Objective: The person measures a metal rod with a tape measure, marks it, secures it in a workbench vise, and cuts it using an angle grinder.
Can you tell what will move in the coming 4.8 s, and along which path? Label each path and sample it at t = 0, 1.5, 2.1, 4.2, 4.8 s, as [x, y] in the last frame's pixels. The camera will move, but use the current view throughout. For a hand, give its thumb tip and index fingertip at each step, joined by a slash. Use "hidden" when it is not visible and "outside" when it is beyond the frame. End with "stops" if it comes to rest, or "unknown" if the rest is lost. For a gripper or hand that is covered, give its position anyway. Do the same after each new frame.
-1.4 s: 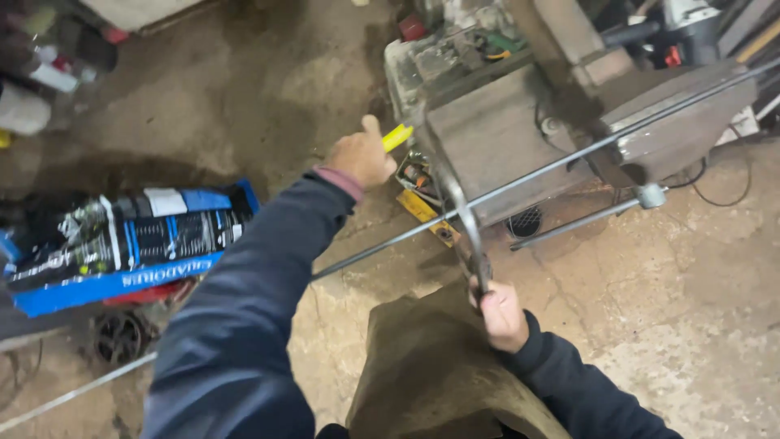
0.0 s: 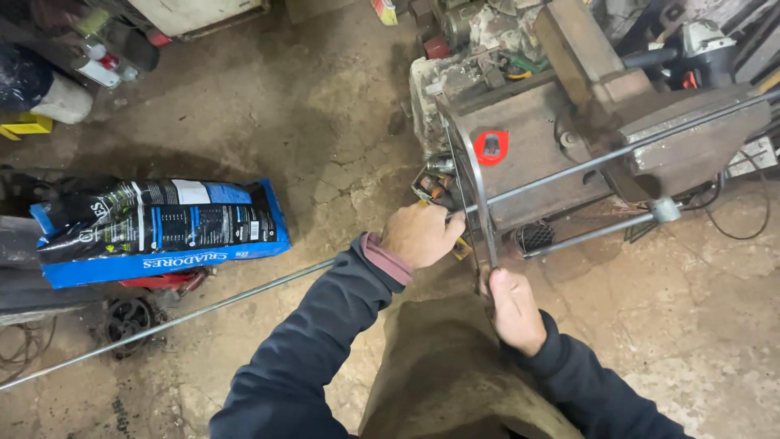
metal hacksaw: [475, 195] [468, 209] [597, 253] [633, 73] hidden
long metal rod: [469, 210] [475, 193] [445, 196] [450, 291] [450, 291]
left hand: [462, 216]/[443, 226] [461, 212]/[439, 224] [441, 217]/[433, 222] unknown
right hand: [498, 270]/[489, 298] [506, 286]/[505, 318] [591, 335]/[572, 359] [663, 112]/[662, 118] outside

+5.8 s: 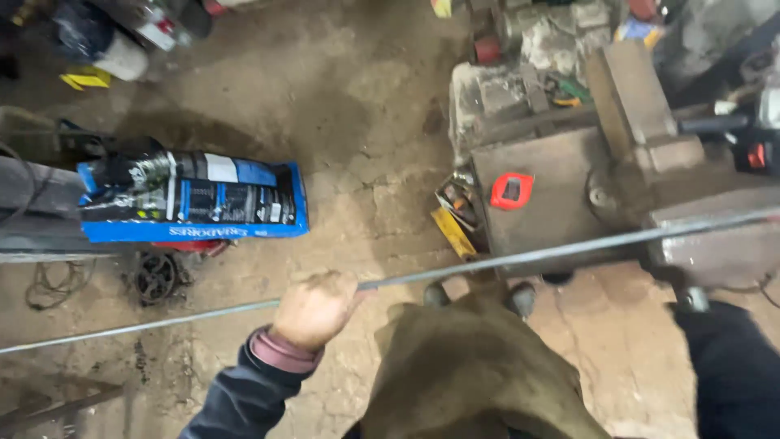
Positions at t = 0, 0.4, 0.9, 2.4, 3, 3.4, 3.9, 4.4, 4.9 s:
long metal rod: [408, 279] [470, 243] [601, 211] [665, 196] [658, 201] [669, 195] [686, 189] [711, 183] [733, 179]
steel vise handle: [692, 296] [698, 278] [698, 278] [698, 278] [698, 278] [698, 278] [698, 278] [701, 275] [660, 278]
left hand: [371, 298]/[350, 293] [401, 277]/[372, 278] [408, 271]/[391, 262] [623, 219]/[583, 239] [625, 223]/[576, 241] [639, 215]/[591, 233] [640, 211]/[592, 227] stops
right hand: [573, 331]/[581, 334] [612, 251]/[574, 242] [767, 183]/[722, 189] outside outside outside [755, 259]/[753, 243] [667, 280]/[711, 250] [601, 291]/[618, 283]

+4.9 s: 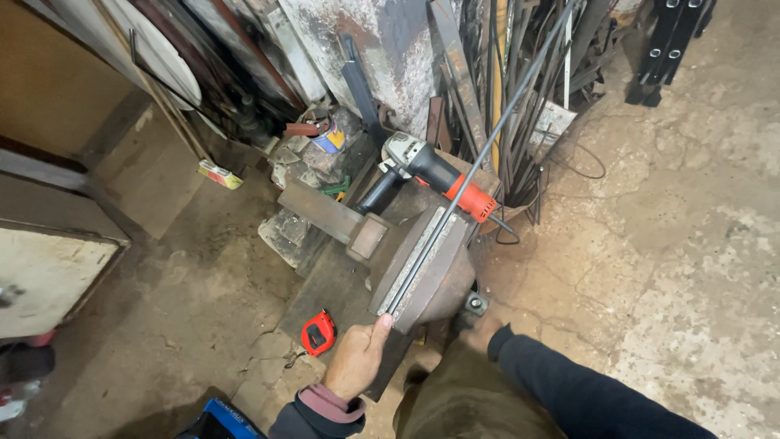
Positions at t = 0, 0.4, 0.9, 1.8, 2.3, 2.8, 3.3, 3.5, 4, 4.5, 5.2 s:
long metal rod: [439, 228] [419, 245] [395, 290] [455, 265] stops
steel vise handle: [474, 307] [445, 340] [429, 365] [464, 357] stops
orange and black angle grinder: [439, 174] [439, 174] [439, 174] [453, 187] [552, 255] [576, 264] [554, 249] [552, 244] [540, 239] [543, 236] [535, 244]
left hand: [387, 318]/[373, 348] [373, 328]/[363, 357] [378, 325]/[372, 341] [519, 316]/[496, 321] [619, 273]/[571, 251] [622, 337]/[587, 312] [597, 270]/[565, 268] [588, 253]/[559, 258] [571, 247]/[542, 259] [572, 242]/[536, 254] [573, 231]/[540, 257]
right hand: [465, 333]/[471, 315] [427, 402]/[417, 394] outside/[409, 420] [460, 206]/[449, 192] [581, 248]/[537, 239] [666, 311]/[644, 301] [660, 285]/[641, 261] [642, 281]/[632, 244] [622, 269]/[620, 239] [621, 270]/[619, 246] [637, 192]/[585, 173]

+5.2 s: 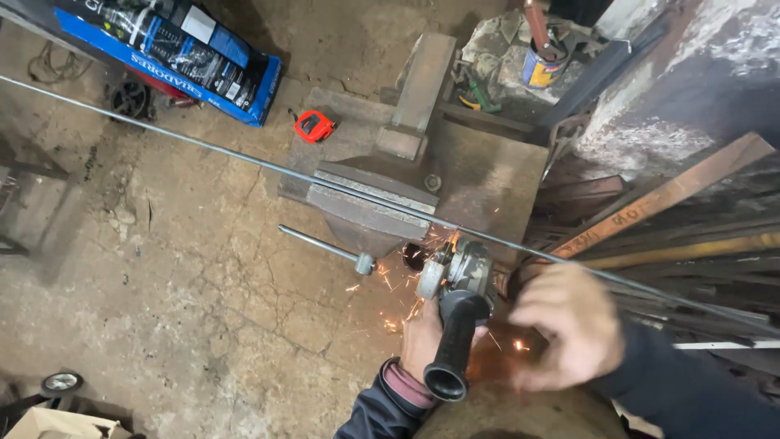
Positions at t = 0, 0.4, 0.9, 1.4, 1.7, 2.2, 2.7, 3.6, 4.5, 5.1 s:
long metal rod: [375, 200] [382, 201] [382, 200] [382, 197] [382, 197] [382, 197] [382, 198] [383, 197] [382, 197] [248, 151]
orange and black angle grinder: [458, 296] [460, 294] [461, 292] [462, 290] [462, 289] [463, 289] [464, 290] [467, 286] [468, 288] [468, 318]
left hand: [481, 334]/[448, 306] [486, 330]/[451, 298] [488, 328]/[453, 297] [490, 324]/[455, 296] [488, 324]/[457, 297] [489, 324]/[459, 293] [489, 324]/[456, 293] [492, 321]/[462, 285] [494, 321]/[462, 281] [481, 351]/[455, 309]
right hand: [511, 381]/[521, 319] [597, 278]/[625, 285] [596, 275]/[622, 280] [596, 275]/[626, 281] [595, 275]/[626, 280] [593, 275]/[623, 279] [593, 278]/[624, 282] [592, 275]/[621, 277] [593, 272]/[619, 280] [617, 290]/[648, 291]

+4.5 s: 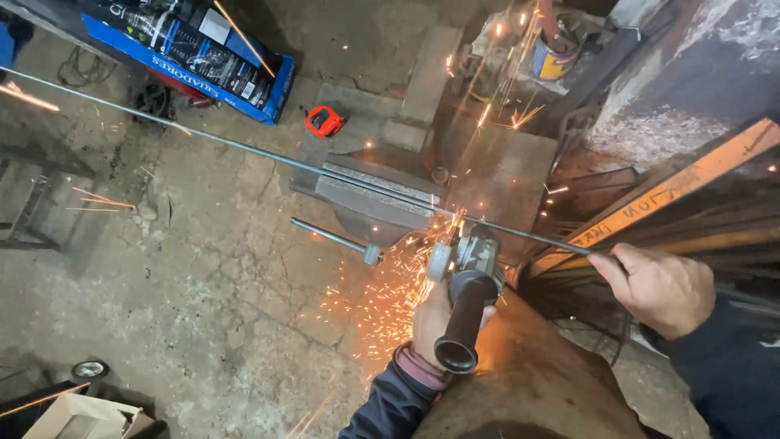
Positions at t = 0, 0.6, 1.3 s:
long metal rod: [380, 190] [247, 149] [247, 149]
orange and black angle grinder: [467, 278] [467, 308] [443, 365]
short metal rod piece: hidden [618, 269] [602, 338]
left hand: [492, 310]/[461, 272] [480, 340]/[455, 299] [451, 407]/[435, 360]
right hand: [594, 260]/[621, 267] [619, 278]/[650, 278] [598, 345]/[624, 339]

